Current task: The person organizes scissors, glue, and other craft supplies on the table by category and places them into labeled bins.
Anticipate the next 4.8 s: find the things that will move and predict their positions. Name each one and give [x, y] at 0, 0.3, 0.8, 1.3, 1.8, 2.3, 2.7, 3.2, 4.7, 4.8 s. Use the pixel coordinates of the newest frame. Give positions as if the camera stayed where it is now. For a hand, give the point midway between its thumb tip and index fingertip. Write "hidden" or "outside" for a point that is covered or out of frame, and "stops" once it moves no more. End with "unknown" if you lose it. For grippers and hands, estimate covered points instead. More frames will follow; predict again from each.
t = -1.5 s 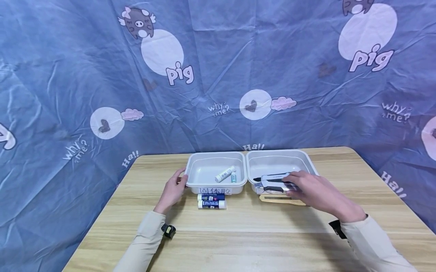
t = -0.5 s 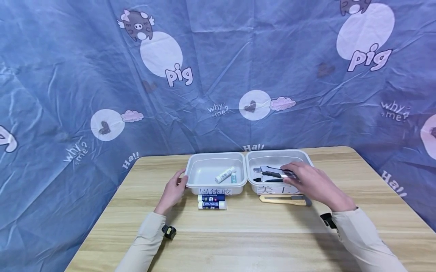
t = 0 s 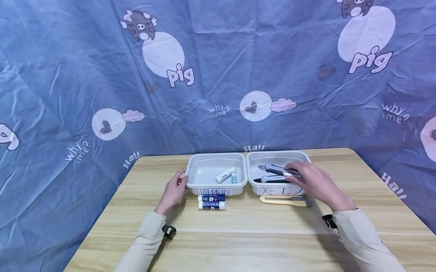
right hand: [292, 175] [292, 175] [292, 176] [293, 175] [282, 176] [264, 171] [245, 173] [227, 182] [219, 209] [219, 210]

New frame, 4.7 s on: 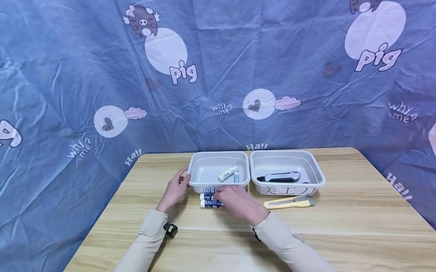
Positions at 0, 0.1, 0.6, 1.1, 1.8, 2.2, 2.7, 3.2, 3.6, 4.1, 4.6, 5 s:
blue glue stick with white ends: [214, 204] [214, 204] [216, 204] [216, 207] [215, 206] [215, 202] [215, 198] [217, 193] [218, 190] [222, 184] [227, 180] [230, 178]
right hand: [221, 208] [222, 209] [224, 209] [227, 210] [224, 206] [224, 201] [225, 197] [228, 194] [228, 191] [232, 188] [237, 184] [240, 181]

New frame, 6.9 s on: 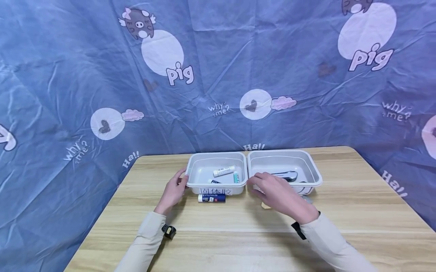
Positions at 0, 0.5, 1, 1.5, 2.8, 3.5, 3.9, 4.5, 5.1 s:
yellow utility knife: [286, 202] [286, 202] [286, 202] [286, 202] [285, 202] [285, 203] [284, 203] [284, 200] [283, 194]
right hand: [255, 190] [270, 198] [281, 202] [283, 203] [285, 204] [284, 206] [284, 205] [284, 202] [285, 195]

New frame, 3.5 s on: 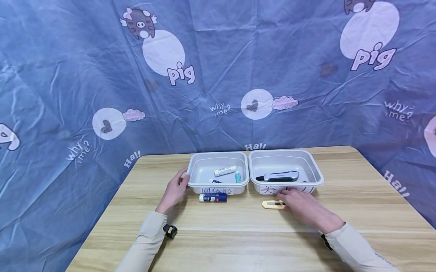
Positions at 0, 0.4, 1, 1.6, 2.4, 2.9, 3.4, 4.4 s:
yellow utility knife: [287, 204] [286, 204] [286, 201] [285, 194] [285, 189] [287, 183] [288, 182] [282, 179]
right hand: [285, 206] [285, 205] [285, 202] [286, 195] [288, 188] [290, 184] stops

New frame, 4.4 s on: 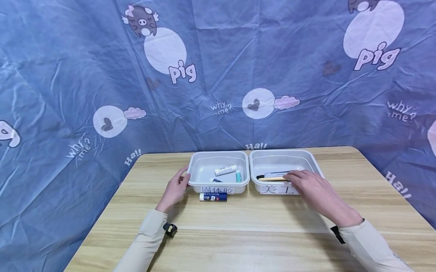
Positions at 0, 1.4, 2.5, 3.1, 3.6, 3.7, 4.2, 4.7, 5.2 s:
right hand: [294, 183] [244, 187] [221, 201] [219, 203] stops

